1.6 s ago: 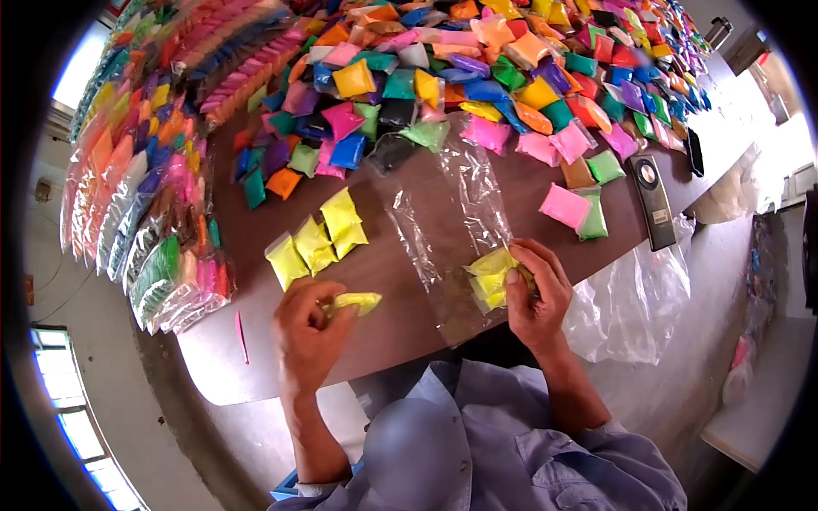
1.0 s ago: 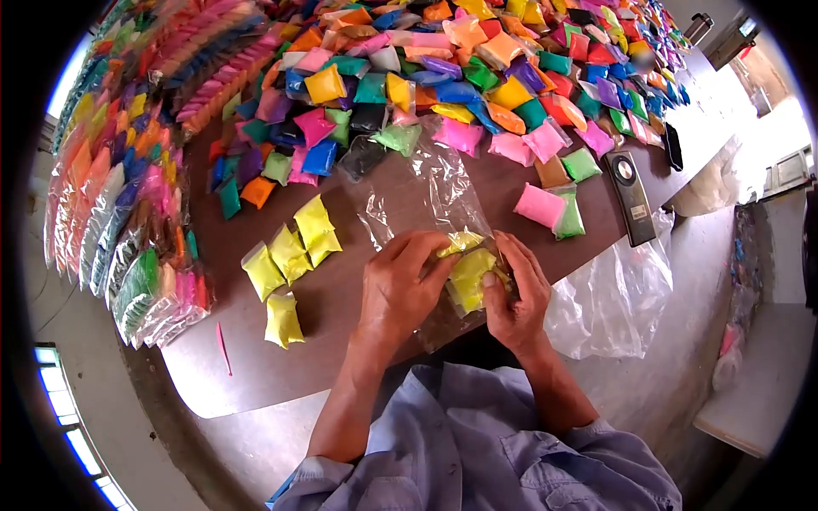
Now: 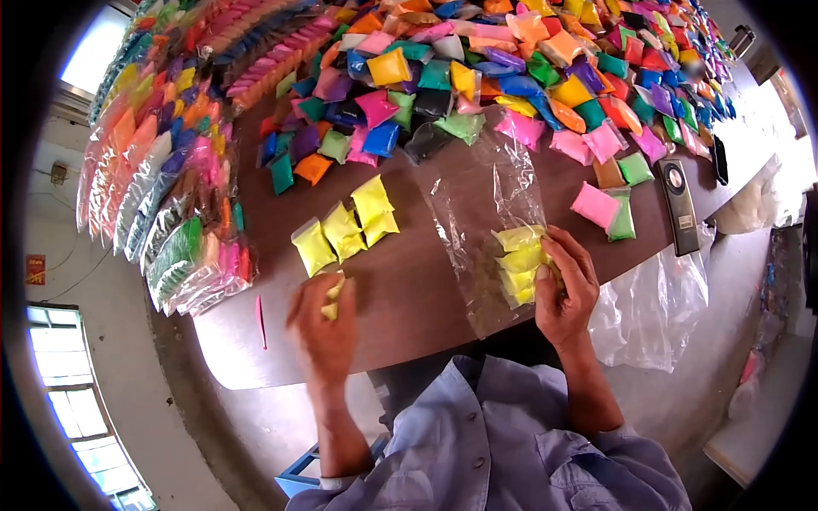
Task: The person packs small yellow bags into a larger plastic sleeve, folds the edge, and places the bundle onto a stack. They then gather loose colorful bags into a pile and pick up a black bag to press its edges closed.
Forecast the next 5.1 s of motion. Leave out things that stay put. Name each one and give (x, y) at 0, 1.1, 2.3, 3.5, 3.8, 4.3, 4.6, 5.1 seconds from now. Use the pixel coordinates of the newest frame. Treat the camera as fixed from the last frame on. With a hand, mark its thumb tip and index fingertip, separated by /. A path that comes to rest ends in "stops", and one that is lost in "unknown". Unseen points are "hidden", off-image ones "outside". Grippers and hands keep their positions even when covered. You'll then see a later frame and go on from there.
small yellow bag: (332, 294) (431, 225) (512, 219) (519, 226) stops
small yellow bag: hidden (333, 300) (333, 300) (333, 300) (335, 300) (368, 299) (448, 202) (502, 205)
left hand: (344, 284)/(337, 275) (434, 239)/(417, 207) (482, 229)/(483, 210) (459, 249)/(458, 228) (329, 302)/(319, 293) (363, 303)/(349, 292) (436, 210)/(426, 193) (479, 215)/(477, 195)
right hand: (545, 266)/(546, 240) (543, 269)/(546, 242) (544, 245)/(554, 210) stops

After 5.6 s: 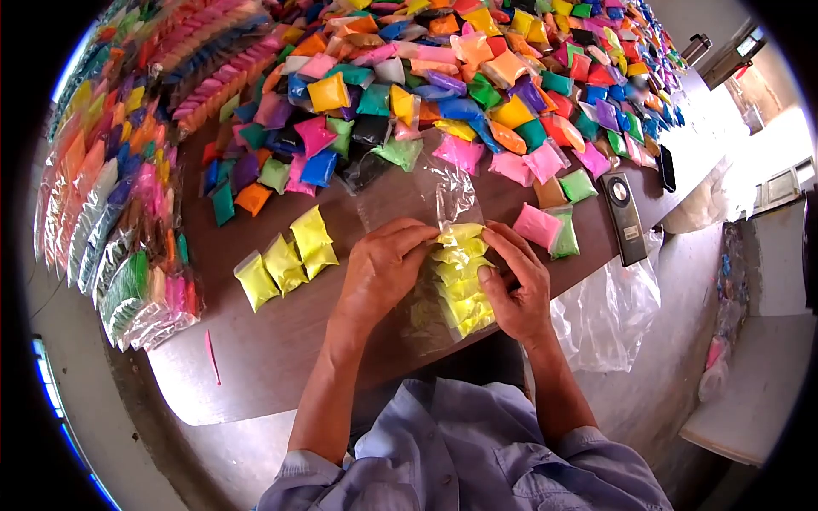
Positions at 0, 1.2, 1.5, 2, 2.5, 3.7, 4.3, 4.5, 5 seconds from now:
clear plastic sleeve: (435, 249) (432, 256) (435, 256) (438, 256) (438, 257) (423, 270) (421, 270) (428, 270) (440, 271)
small yellow bag: (461, 271) (462, 269) (462, 269) (461, 269) (461, 271) (460, 296) stops
small yellow bag: (459, 253) (460, 252) (459, 252) (459, 252) (459, 255) (457, 279) stops
small yellow bag: (459, 235) (457, 234) (457, 234) (459, 234) (459, 238) (453, 263) stops
small yellow bag: (309, 230) (322, 235) (411, 209) (454, 217) (458, 221) (448, 245) stops
small yellow bag: (282, 263) (282, 263) (282, 263) (282, 263) (282, 263) (284, 263) (294, 263) (363, 238) (436, 228)
left hand: (425, 247)/(431, 231) (318, 243)/(312, 223) (401, 219)/(388, 201) (430, 229)/(430, 205) (425, 233)/(431, 215) (278, 264)/(270, 243) (291, 275)/(281, 255) (353, 251)/(341, 234) (419, 240)/(416, 221)
right hand: (486, 271)/(487, 234) (483, 272)/(488, 236) (484, 270)/(488, 234) (485, 272)/(488, 237) (486, 274)/(488, 239) (482, 281)/(479, 240) (483, 283)/(480, 242) (485, 283)/(480, 243) (473, 266)/(474, 220)

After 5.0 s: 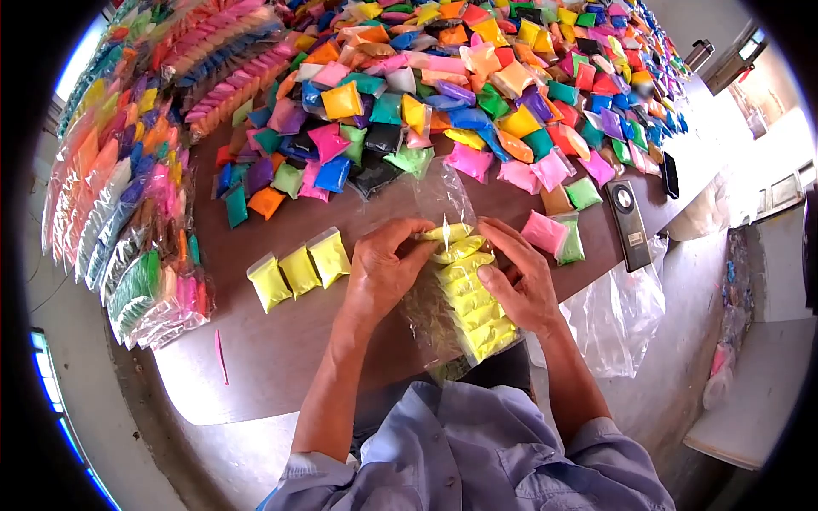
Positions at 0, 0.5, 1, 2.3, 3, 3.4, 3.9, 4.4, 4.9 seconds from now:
clear plastic sleeve: (450, 275) (449, 274) (444, 276) (451, 276) (450, 274) (447, 275) (441, 279) (417, 304) (414, 299)
small yellow bag: (472, 300) (473, 302) (474, 301) (473, 302) (472, 301) (472, 301) (471, 304) (445, 337) (449, 337)
small yellow bag: (467, 284) (468, 286) (467, 286) (468, 286) (467, 285) (467, 285) (466, 288) (437, 322) (440, 322)
small yellow bag: (464, 267) (465, 270) (465, 270) (466, 268) (467, 268) (465, 269) (463, 271) (432, 307) (432, 306)
small yellow bag: (460, 249) (463, 253) (462, 253) (463, 250) (466, 250) (465, 251) (462, 253) (428, 289) (428, 288)
small yellow bag: (446, 234) (461, 237) (458, 237) (460, 235) (464, 234) (462, 235) (459, 239) (419, 275) (419, 273)
small yellow bag: (330, 257) (330, 257) (330, 257) (446, 220) (462, 217) (456, 222) (448, 231) (406, 266) (406, 262)
small yellow bag: (270, 282) (270, 282) (270, 282) (270, 282) (270, 282) (270, 282) (265, 286) (377, 252) (374, 263)
left hand: (430, 245)/(427, 226) (434, 249)/(441, 229) (378, 252)/(374, 229) (431, 235)/(424, 220) (432, 229)/(441, 215) (371, 253)/(372, 228) (267, 298)/(253, 277) (369, 265)/(353, 254) (355, 282)/(350, 267)
right hand: (482, 271)/(483, 226) (482, 272)/(480, 231) (484, 269)/(484, 230) (484, 270)/(488, 223) (481, 269)/(488, 218) (482, 268)/(486, 222) (480, 272)/(483, 226) (449, 302)/(444, 252) (447, 291)/(443, 244)

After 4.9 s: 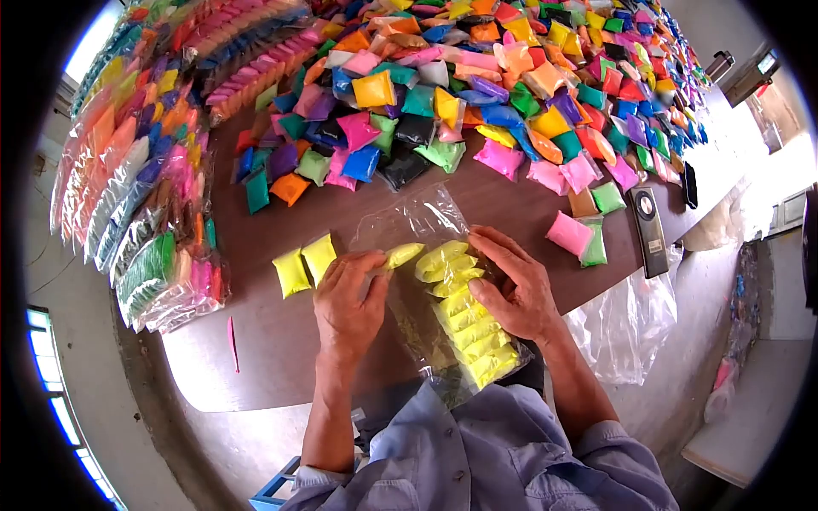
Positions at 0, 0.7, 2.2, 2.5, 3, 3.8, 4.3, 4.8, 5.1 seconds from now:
small yellow bag: (403, 255) (424, 248) (442, 239) stops
small yellow bag: (320, 257) (320, 257) (320, 257) (326, 269) (373, 256) (439, 222) stops
small yellow bag: (291, 272) (291, 272) (291, 272) (291, 272) (291, 272) (291, 272) (291, 272) (297, 303) (343, 265)
left hand: (381, 274)/(377, 259) (398, 263)/(396, 248) (329, 260)/(324, 239) (323, 272)/(313, 247) (363, 269)/(348, 252) (411, 238)/(420, 218) (408, 245)/(407, 219) (296, 292)/(281, 271) (331, 267)/(319, 253)
right hand: (476, 287)/(473, 240) (476, 285)/(474, 242) (466, 288)/(468, 239) (469, 288)/(470, 238) (469, 287)/(470, 237) (462, 272)/(463, 222) stops

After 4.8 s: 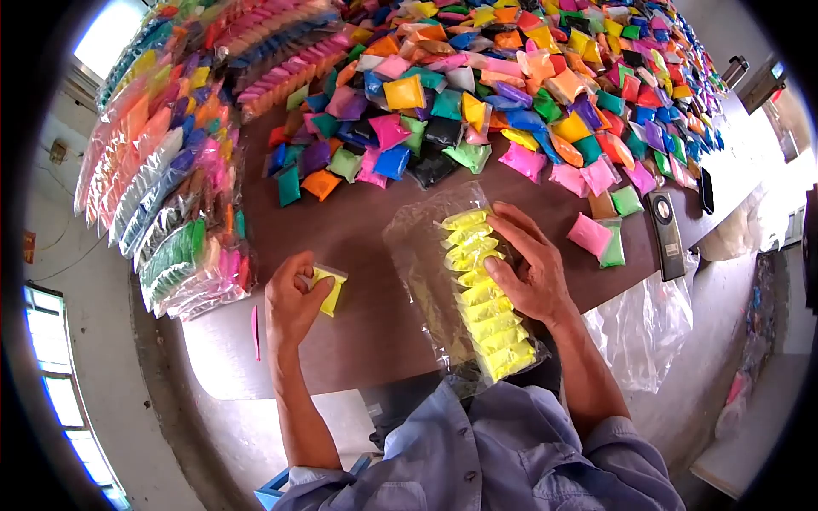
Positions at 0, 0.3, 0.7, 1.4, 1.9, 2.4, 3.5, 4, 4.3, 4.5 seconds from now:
clear plastic sleeve: (463, 287) (465, 287) (467, 285) (467, 283) (466, 281) (455, 289) (366, 293) stops
small yellow bag: (492, 326) (493, 326) (495, 326) (495, 324) (493, 322) (476, 328) (347, 318) (353, 316) (358, 326) (353, 325)
small yellow bag: (486, 309) (485, 310) (488, 309) (487, 309) (486, 307) (471, 312) (359, 306) (364, 305) (369, 315) (365, 317)
small yellow bag: (481, 294) (479, 295) (481, 294) (481, 294) (479, 293) (468, 295) (371, 297) (376, 297) (380, 306) (377, 309)
small yellow bag: (477, 276) (476, 277) (476, 277) (475, 278) (474, 276) (464, 279) (384, 288) (387, 288) (393, 298) (390, 301)
small yellow bag: (473, 261) (473, 262) (473, 261) (473, 262) (473, 258) (465, 261) (396, 276) (398, 278) (404, 289) (402, 291)
small yellow bag: (470, 249) (471, 250) (472, 248) (471, 249) (471, 246) (465, 250) (404, 268) (407, 267) (414, 281) (411, 281)
small yellow bag: (468, 235) (467, 235) (468, 235) (468, 236) (468, 232) (464, 236) (414, 258) (419, 261) hidden hidden
small yellow bag: (465, 220) (466, 220) (466, 219) (465, 220) (466, 217) (463, 222) (425, 250) hidden hidden hidden
small yellow bag: (327, 289) (381, 245) (439, 212) (468, 194) (469, 192) (448, 227) (367, 272) hidden hidden hidden
left hand: (324, 283)/(310, 262) (362, 257)/(350, 243) (414, 225)/(407, 218) (433, 220)/(436, 203) (427, 226)/(425, 207) (474, 385)/(456, 362) (360, 357)/(316, 321) (368, 351)/(319, 307) (376, 347)/(337, 302) (380, 347)/(335, 298)
right hand: (490, 263)/(493, 219) (490, 263)/(492, 220) (491, 264)/(493, 221) (488, 264)/(490, 221) (488, 263)/(492, 222) (479, 260)/(489, 224) (424, 268)/(410, 229) (413, 273)/(400, 244) (414, 284)/(404, 260) (415, 283)/(406, 262)

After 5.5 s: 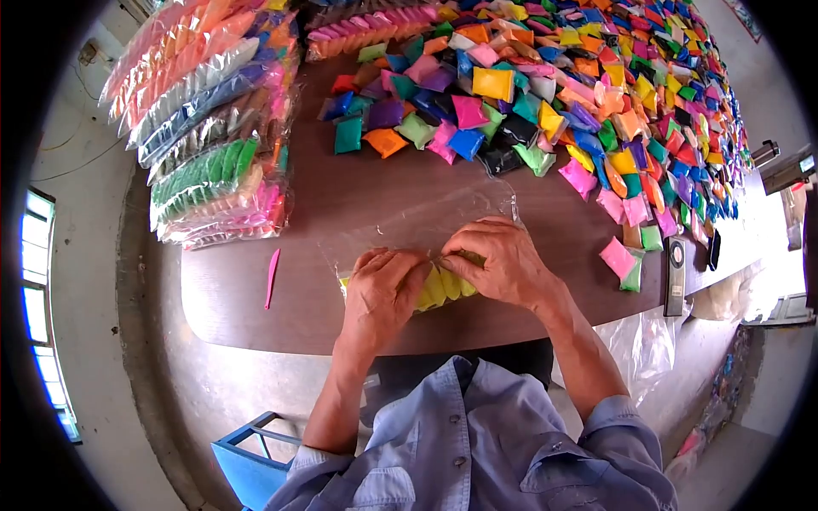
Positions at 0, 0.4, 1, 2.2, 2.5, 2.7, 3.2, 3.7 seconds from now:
clear plastic sleeve: (428, 259) (430, 261) (446, 259) (469, 253) (468, 249) (461, 261) (449, 267) (454, 261)
small yellow bag: hidden hidden (418, 288) hidden hidden (442, 292) (425, 298) hidden
small yellow bag: hidden hidden (433, 280) hidden hidden (455, 286) (437, 290) (453, 288)
small yellow bag: (435, 286) (434, 284) (449, 275) hidden hidden (469, 279) (450, 283) (465, 280)
small yellow bag: (450, 282) (449, 278) (465, 270) hidden hidden (480, 274) (463, 278) (478, 274)
left hand: (425, 270)/(423, 258) (419, 262)/(417, 258) (416, 274)/(406, 261) (466, 265)/(461, 233) (486, 267)/(481, 232) (441, 256)/(430, 225) (409, 266)/(403, 245) (443, 261)/(432, 237)
right hand: (448, 261)/(451, 253) (452, 253)/(453, 241) (508, 244)/(502, 222) (520, 233)/(518, 213) (519, 233)/(519, 212) (516, 233)/(516, 213) stops

